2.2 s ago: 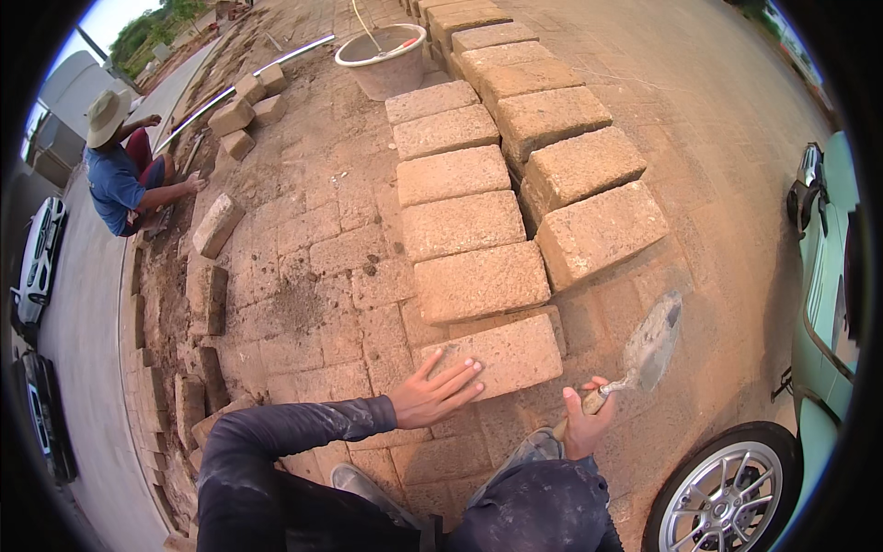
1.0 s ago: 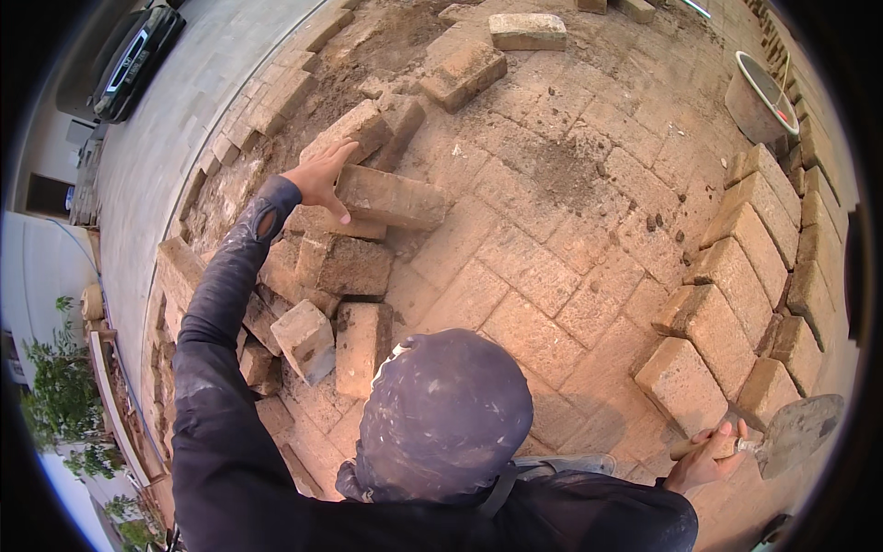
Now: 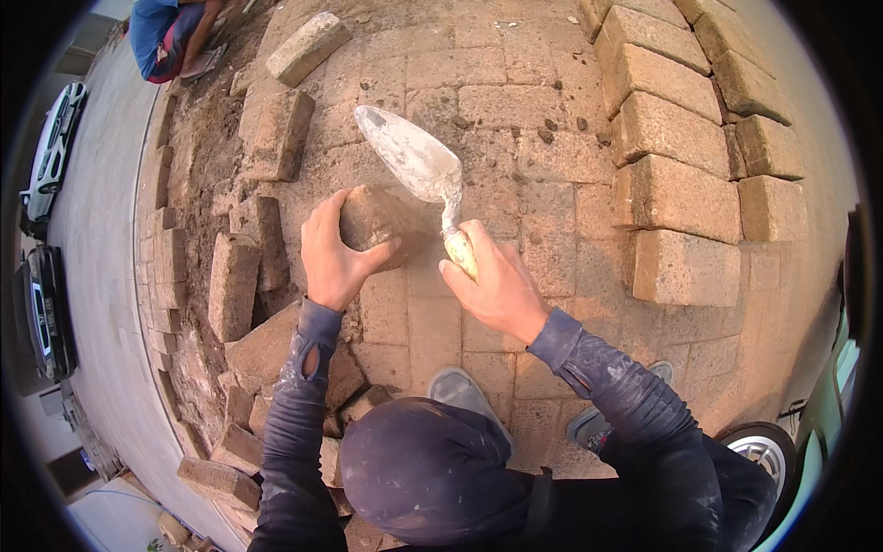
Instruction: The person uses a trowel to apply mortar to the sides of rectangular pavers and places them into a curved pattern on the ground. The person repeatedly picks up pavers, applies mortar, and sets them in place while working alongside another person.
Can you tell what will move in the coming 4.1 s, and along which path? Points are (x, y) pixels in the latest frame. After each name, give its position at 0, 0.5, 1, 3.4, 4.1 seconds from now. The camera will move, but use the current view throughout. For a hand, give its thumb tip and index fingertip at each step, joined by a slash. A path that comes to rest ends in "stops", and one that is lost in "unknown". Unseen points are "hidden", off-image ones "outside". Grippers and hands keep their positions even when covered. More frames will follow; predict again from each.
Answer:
metal trowel with wooden handle: (425, 179) (422, 210) (432, 200) (371, 225) (429, 175)
rectangular tan paver: (384, 225) (377, 229) (385, 226) (379, 242) (365, 230)
left hand: (389, 250)/(344, 196) (383, 244)/(335, 197) (393, 246)/(343, 197) (386, 249)/(328, 229) (397, 240)/(325, 245)
right hand: (449, 265)/(461, 235) (456, 281)/(465, 260) (448, 259)/(455, 237) (464, 248)/(463, 228) (442, 260)/(456, 238)

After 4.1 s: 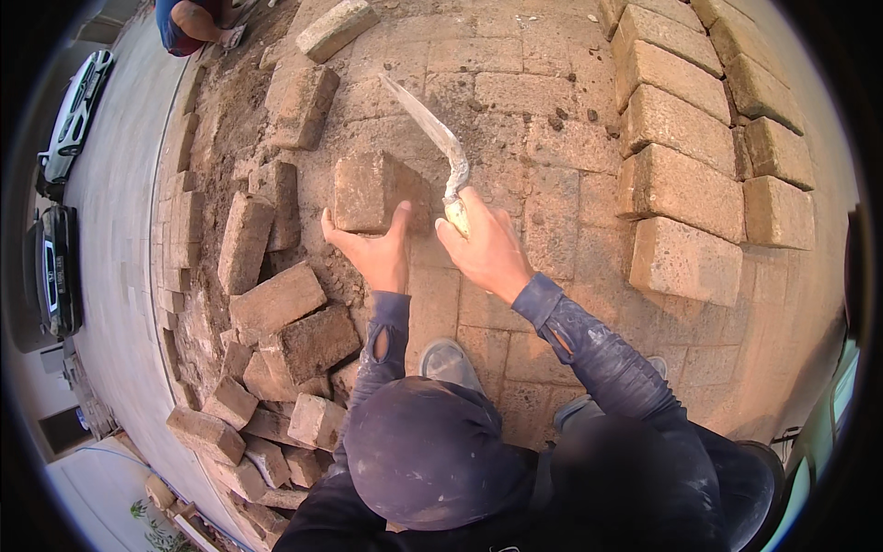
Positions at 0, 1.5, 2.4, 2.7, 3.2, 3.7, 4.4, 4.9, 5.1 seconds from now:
metal trowel with wooden handle: (439, 145) (436, 185) (430, 160) (440, 182) (423, 174) (441, 190) (450, 123) (832, 238) (831, 326)
rectangular tan paver: (375, 193) (382, 186) (381, 187) (385, 185) (385, 183) (393, 202) (382, 195) (471, 241) (601, 326)
left hand: (404, 204)/(336, 205) (358, 176)/(320, 167) (347, 181)/(320, 175) (359, 179)/(327, 172) (357, 182)/(326, 174) (377, 175)/(347, 180) (378, 188)/(320, 157) (451, 245)/(423, 168) (591, 325)/(563, 251)
right hand: (444, 225)/(460, 207) (426, 262)/(440, 252) (449, 233)/(454, 222) (457, 237)/(463, 233) (443, 242)/(452, 234) (412, 275)/(429, 250) (470, 188)/(477, 172) (805, 254)/(803, 245) (800, 339)/(798, 335)

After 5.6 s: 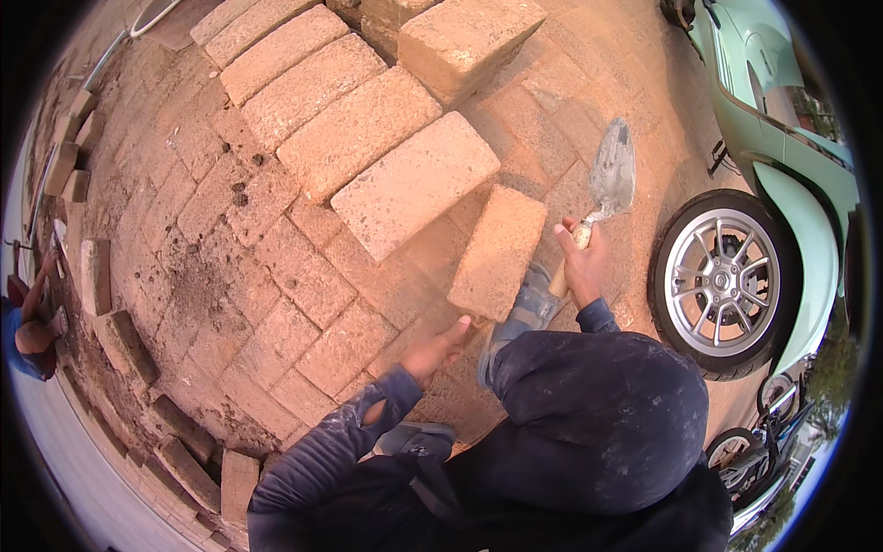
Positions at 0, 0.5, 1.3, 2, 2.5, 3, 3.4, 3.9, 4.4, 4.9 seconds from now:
metal trowel with wooden handle: (607, 186) (563, 192) (551, 173) (79, 345) (135, 410) (188, 182) (310, 210) (552, 256) (342, 354) (306, 342)
rectangular tan paver: (497, 253) (477, 243) (458, 234) (448, 243) stops
rectangular tan paver: (279, 479) (279, 479) (279, 479) (279, 479) (279, 479) (281, 505) (278, 462) (304, 435) (296, 447) (294, 417)
left hand: (459, 315)/(454, 328) (456, 297)/(447, 300) (454, 284)/(395, 260) (179, 394)/(179, 401) outside (276, 492)/(267, 513) (299, 469)/(248, 454) (333, 445)/(267, 421) (301, 447)/(248, 451) (280, 411)/(257, 423)
right hand: (552, 220)/(564, 224) (528, 229)/(538, 233) (518, 208)/(525, 211) (138, 352)/(138, 335) (175, 399)/(175, 384) (248, 205)/(256, 190) (409, 279)/(416, 255) (585, 349)/(584, 324) (393, 388)/(385, 369) (364, 405)/(352, 372)

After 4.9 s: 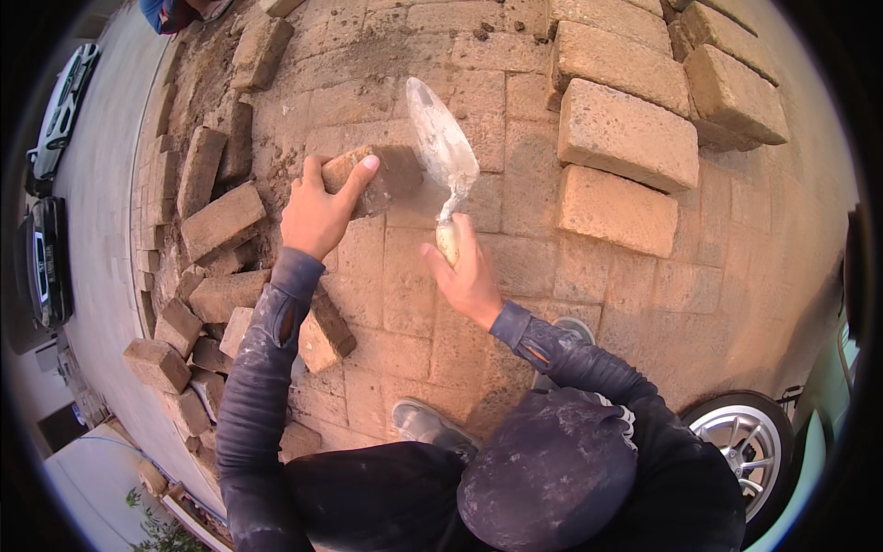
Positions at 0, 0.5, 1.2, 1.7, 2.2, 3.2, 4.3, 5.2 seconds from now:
metal trowel with wooden handle: (447, 155) (437, 149) (430, 137) (431, 140) (440, 129) (428, 170) (416, 168) (415, 155)
rectangular tan paver: (375, 179) (370, 155) (367, 167) (370, 166) (376, 164) (365, 182) (366, 177) (375, 175)
left hand: (371, 164)/(326, 166) (343, 122)/(308, 141) (370, 175)/(311, 140) (375, 215)/(324, 124) (376, 214)/(329, 121) (381, 199)/(312, 148) (375, 204)/(310, 152) (371, 196)/(329, 139)
right hand: (426, 248)/(447, 217) (431, 225)/(442, 199) (437, 240)/(451, 213) (419, 245)/(433, 213) (419, 225)/(433, 200) (445, 240)/(452, 219) (424, 251)/(436, 230) (428, 238)/(437, 214)

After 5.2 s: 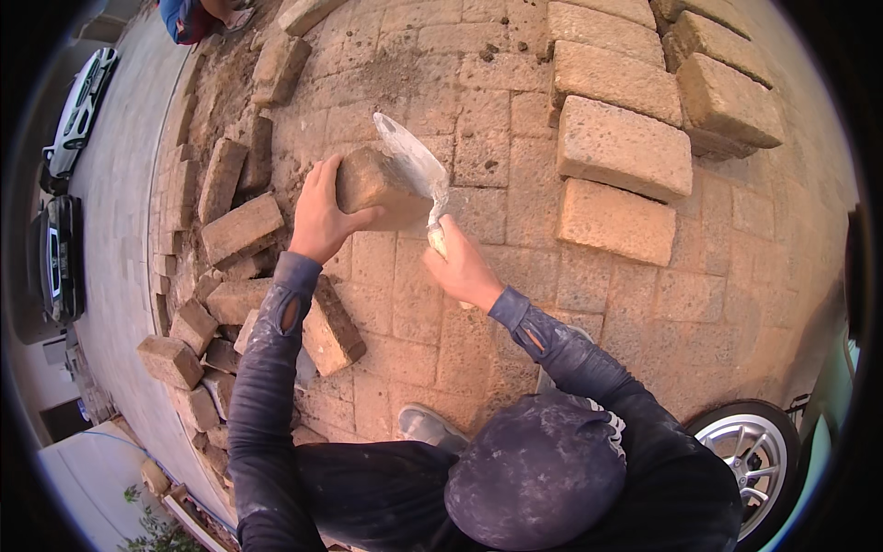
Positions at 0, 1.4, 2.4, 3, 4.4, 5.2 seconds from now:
metal trowel with wooden handle: (419, 172) (628, 222) (734, 255) (772, 234) (439, 266) (409, 287)
rectangular tan paver: (382, 190) (427, 237) (636, 222) (629, 216) stops
rectangular tan paver: (331, 328) (331, 328) (331, 328) (324, 331) (352, 318) (354, 335)
left hand: (379, 210)/(341, 157) (424, 252)/(383, 193) (592, 255)/(570, 203) (329, 302)/(305, 291) (364, 346)/(330, 286) (365, 356)/(302, 325)
right hand: (431, 249)/(440, 227) (573, 307)/(587, 294) (682, 274)/(691, 275) (680, 252)/(692, 240) (461, 332)/(474, 315) (440, 349)/(451, 334)

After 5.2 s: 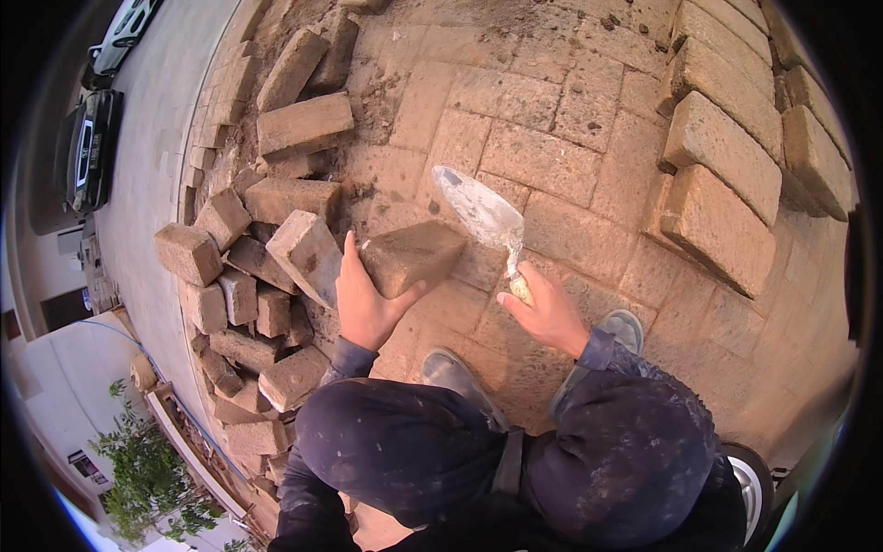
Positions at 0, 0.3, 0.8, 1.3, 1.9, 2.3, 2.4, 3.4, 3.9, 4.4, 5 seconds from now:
metal trowel with wooden handle: (488, 221) (440, 189) (424, 225) (442, 210) (429, 289) (419, 307) (392, 208) (481, 183) (461, 227) (467, 203) (429, 182)
rectangular tan paver: (411, 257) (414, 251) (411, 255) (413, 255) (417, 238) (426, 244) (439, 244) (423, 243) (419, 239) (388, 214) (386, 218)
left hand: (419, 283)/(357, 232) (423, 273)/(369, 233) (425, 274)/(368, 235) (421, 276)/(366, 237) (428, 290)/(384, 260) (413, 284)/(379, 265) (438, 280)/(385, 253) (439, 279)/(361, 260) (418, 276)/(375, 198) (370, 215)/(332, 201) (384, 237)/(342, 204)
right hand: (505, 296)/(517, 282) (477, 294)/(489, 272) (482, 285)/(489, 266) (492, 273)/(499, 256) (508, 300)/(504, 273) (497, 305)/(494, 286) (464, 248)/(469, 230) (516, 241)/(533, 222) (477, 297)/(493, 283) (480, 266)/(496, 262) (463, 237)/(481, 228)

